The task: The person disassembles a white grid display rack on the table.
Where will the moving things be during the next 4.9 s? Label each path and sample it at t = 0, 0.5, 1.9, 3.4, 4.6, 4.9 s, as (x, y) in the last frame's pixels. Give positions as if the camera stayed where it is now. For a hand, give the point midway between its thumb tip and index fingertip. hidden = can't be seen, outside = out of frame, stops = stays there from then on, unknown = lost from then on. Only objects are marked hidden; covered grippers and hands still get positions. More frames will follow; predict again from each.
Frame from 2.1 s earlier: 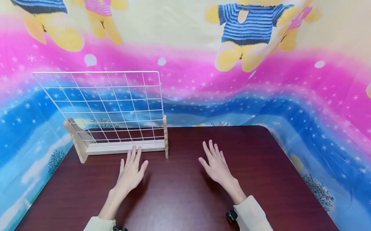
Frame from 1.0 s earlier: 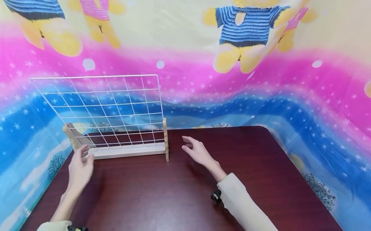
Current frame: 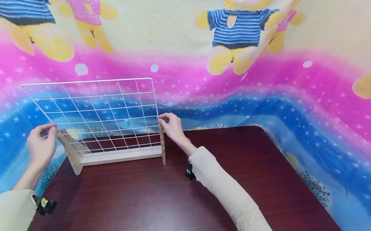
white wire grid panel: (108, 125) (108, 125) (107, 122) (103, 114) (97, 104) (96, 100)
left hand: (54, 125) (55, 125) (56, 120) (46, 110) (35, 98) (32, 94)
right hand: (159, 118) (158, 118) (158, 114) (155, 103) (155, 93) (154, 88)

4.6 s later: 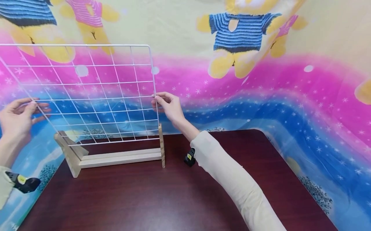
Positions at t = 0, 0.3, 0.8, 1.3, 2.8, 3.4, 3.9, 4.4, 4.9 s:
white wire grid panel: (97, 105) (96, 101) (95, 96) (93, 89) (101, 97) (121, 112) (137, 122) (148, 127) (153, 130)
left hand: (35, 99) (32, 95) (29, 89) (21, 81) (29, 89) (57, 107) (78, 117) (92, 122) (100, 124)
right hand: (155, 96) (154, 91) (154, 86) (153, 79) (165, 86) (180, 98) (193, 108) (200, 114) (204, 117)

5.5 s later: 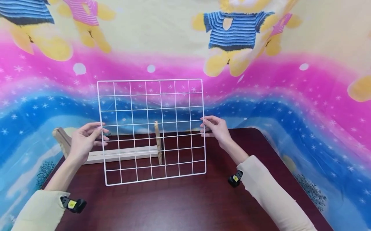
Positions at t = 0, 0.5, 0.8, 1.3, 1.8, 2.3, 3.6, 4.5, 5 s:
white wire grid panel: (155, 132) (164, 133) (172, 134) (181, 138) (191, 136) (199, 136) (213, 142) (213, 151) (214, 156)
left hand: (105, 125) (116, 127) (125, 127) (135, 130) (146, 130) (154, 131) (171, 140) (174, 149) (178, 155)
right hand: (204, 119) (212, 122) (218, 124) (227, 127) (236, 127) (243, 124) (253, 134) (251, 145) (251, 149)

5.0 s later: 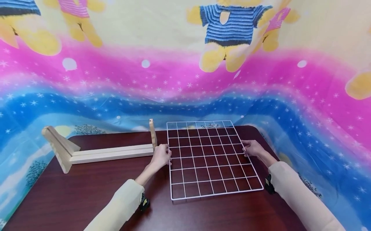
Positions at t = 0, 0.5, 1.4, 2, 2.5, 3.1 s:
left hand: (173, 151) (169, 157) (170, 160) stops

